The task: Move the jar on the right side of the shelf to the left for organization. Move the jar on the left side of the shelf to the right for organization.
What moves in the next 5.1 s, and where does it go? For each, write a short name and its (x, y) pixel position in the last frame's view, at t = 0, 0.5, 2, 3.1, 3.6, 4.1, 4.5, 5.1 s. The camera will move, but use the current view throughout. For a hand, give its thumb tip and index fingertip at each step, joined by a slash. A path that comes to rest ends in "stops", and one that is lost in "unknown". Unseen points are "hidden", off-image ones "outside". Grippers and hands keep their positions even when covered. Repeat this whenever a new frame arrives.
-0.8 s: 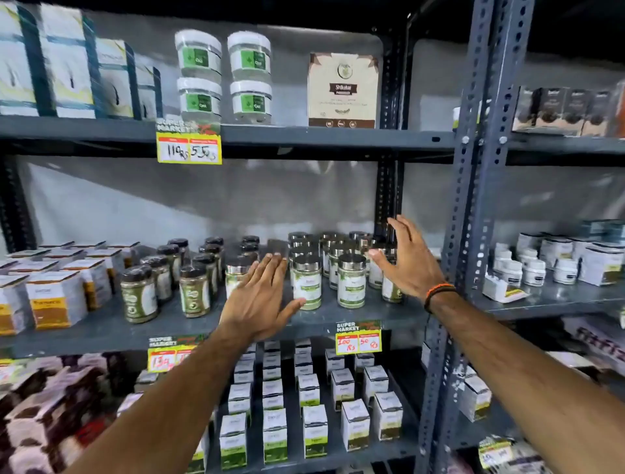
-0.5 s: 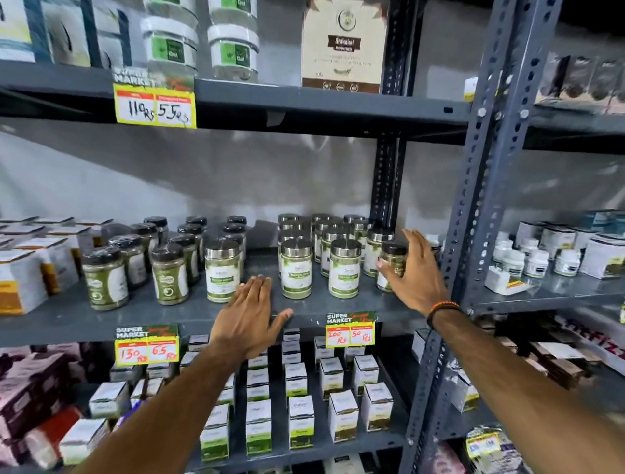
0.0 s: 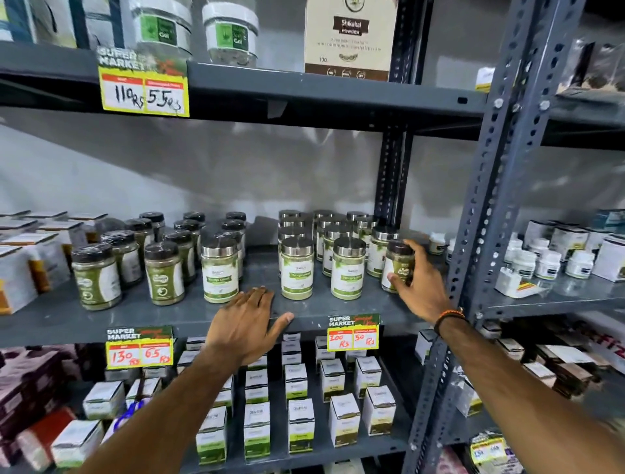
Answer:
green-label jar with dark lid: (396, 266) (392, 256) (176, 283) stops
white-label jar with silver lid: (221, 271) (221, 271) (221, 271) (217, 266) (260, 249) (393, 246) (403, 268) (396, 270)
left hand: (290, 311)/(267, 295) (291, 300)/(269, 264) (74, 326)/(61, 305) (75, 325)/(63, 299) (90, 271)/(64, 243) (279, 283)/(253, 248) (292, 312)/(269, 284) (290, 311)/(267, 287)
right hand: (390, 279)/(406, 242) (384, 268)/(402, 224) (165, 315)/(200, 267) (204, 283)/(224, 239) (249, 260)/(274, 214) (385, 253)/(410, 209) (395, 278)/(414, 240) (376, 298)/(411, 277)

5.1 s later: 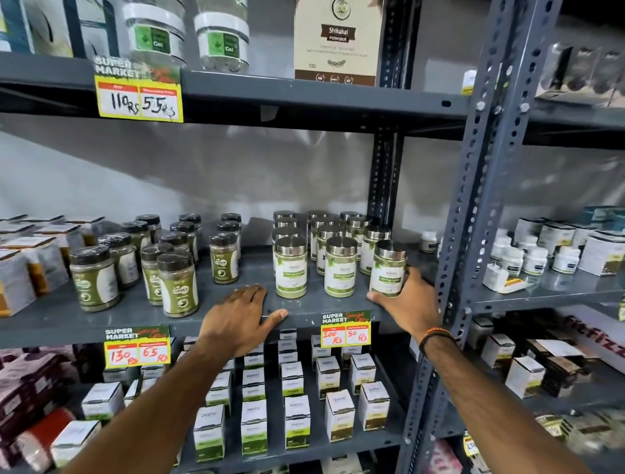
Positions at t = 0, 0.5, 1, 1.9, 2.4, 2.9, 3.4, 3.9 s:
green-label jar with dark lid: (178, 283) (178, 283) (178, 283) (178, 283) (178, 283) (193, 280) (214, 275) (221, 271)
left hand: (284, 309)/(262, 286) (284, 309)/(263, 287) (285, 309)/(263, 288) (225, 267)/(204, 226) (57, 297)/(36, 265) (80, 317)/(72, 296) stops
right hand: (368, 295)/(402, 274) (377, 288)/(394, 281) (374, 285)/(390, 282) (266, 283)/(283, 250) (157, 303)/(183, 249) (178, 300)/(198, 250) (191, 304)/(217, 288) (199, 298)/(223, 291)

